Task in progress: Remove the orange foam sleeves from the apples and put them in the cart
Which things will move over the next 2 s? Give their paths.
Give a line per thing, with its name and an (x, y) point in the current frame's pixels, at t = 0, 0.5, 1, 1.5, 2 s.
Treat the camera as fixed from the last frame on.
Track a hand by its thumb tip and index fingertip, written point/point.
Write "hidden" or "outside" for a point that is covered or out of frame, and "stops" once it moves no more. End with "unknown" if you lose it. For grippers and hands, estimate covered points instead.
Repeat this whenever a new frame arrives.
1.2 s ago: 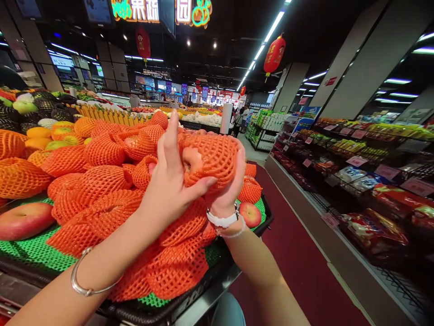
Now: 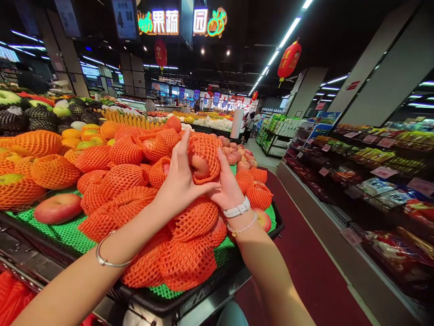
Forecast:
apple in orange foam sleeve: (203, 158) (198, 156) (189, 158) (198, 155) (190, 149)
left hand: (219, 184)/(189, 129) (167, 151)/(193, 144) (157, 151)/(185, 142) (178, 146)/(195, 141) (168, 145)/(189, 139)
right hand: (215, 146)/(197, 144) (182, 180)/(234, 131) (174, 178)/(217, 133) (187, 168)/(220, 132) (204, 160)/(205, 137)

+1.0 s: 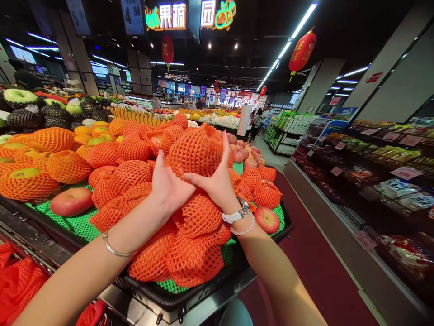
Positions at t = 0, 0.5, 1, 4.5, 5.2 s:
apple in orange foam sleeve: (197, 154) (205, 151) (198, 145) hidden hidden
left hand: (164, 147)/(192, 138) (185, 142)/(202, 137) (175, 141)/(196, 135) outside/(8, 209) outside
right hand: (181, 174)/(226, 129) (195, 165)/(228, 127) (212, 157)/(213, 133) (160, 227)/(157, 215) (152, 237)/(149, 225)

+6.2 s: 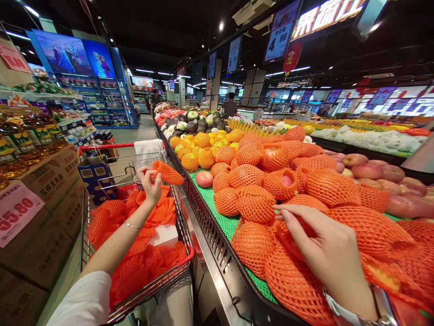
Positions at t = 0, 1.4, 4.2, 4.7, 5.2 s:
red apple: (204, 179) (204, 179) (330, 150) (330, 171) (316, 172)
orange foam net sleeve: (167, 173) (329, 186) hidden hidden (347, 193)
left hand: (160, 173)/(158, 175) (296, 161)/(292, 171) (310, 131)/(326, 137) (343, 178)/(339, 164) (327, 167)/(314, 162)
right hand: (284, 216)/(278, 212) (371, 207)/(353, 204) unknown

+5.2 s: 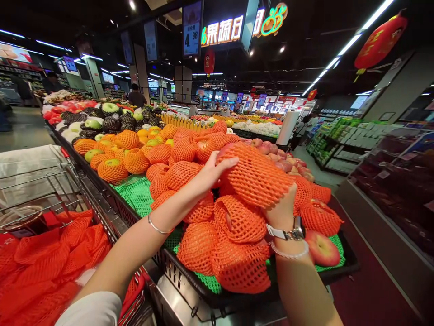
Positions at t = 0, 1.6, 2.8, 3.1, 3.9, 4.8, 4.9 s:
red apple: (232, 163) (253, 169) (249, 180) (249, 173) (248, 173) (174, 139) (151, 151)
orange foam net sleeve: (254, 175) (262, 171) (253, 181) (252, 174) (253, 174) (179, 140) (155, 151)
left hand: (238, 157)/(231, 153) (249, 180)/(241, 154) (246, 208)/(261, 161) (247, 199)/(256, 151) (255, 203)/(247, 150) (193, 165)/(172, 117) (165, 170)/(148, 133)
right hand: (257, 180)/(263, 197) (258, 174)/(244, 164) (250, 181)/(248, 176) (246, 181)/(250, 162) (276, 192)/(278, 145) (249, 176)/(245, 151) (241, 179)/(233, 166)

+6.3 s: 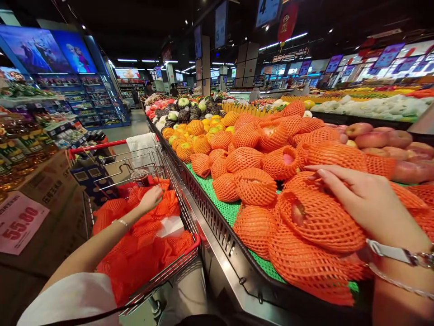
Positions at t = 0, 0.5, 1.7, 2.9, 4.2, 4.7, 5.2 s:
orange foam net sleeve: hidden hidden hidden (350, 143) (308, 126) (307, 127) (306, 133)
red apple: outside outside outside hidden (417, 277) outside (412, 98)
left hand: (163, 196)/(164, 194) (164, 219)/(168, 213) unknown
right hand: (322, 175)/(309, 172) (323, 175)/(308, 174) (335, 165)/(322, 164) (358, 154)/(424, 114) (394, 276)/(414, 260) (403, 282)/outside outside

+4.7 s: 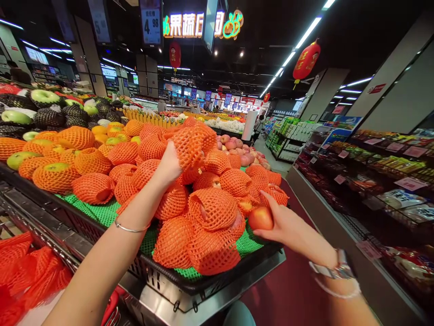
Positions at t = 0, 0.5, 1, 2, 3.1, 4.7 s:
orange foam net sleeve: (193, 145) (194, 149) (206, 161) (199, 155) (209, 164) (211, 155)
red apple: (261, 219) (229, 130) (225, 157) (203, 155) (211, 164) (215, 155)
left hand: (207, 151)/(198, 149) (214, 159)/(204, 146) (212, 175)/(215, 169) (202, 172)/(203, 169) (216, 173)/(214, 170) unknown
right hand: (255, 229)/(260, 191) (240, 128)/(243, 120) (223, 148)/(222, 144) (215, 156)/(221, 152) (226, 151)/(233, 146) (227, 150)/(218, 141)

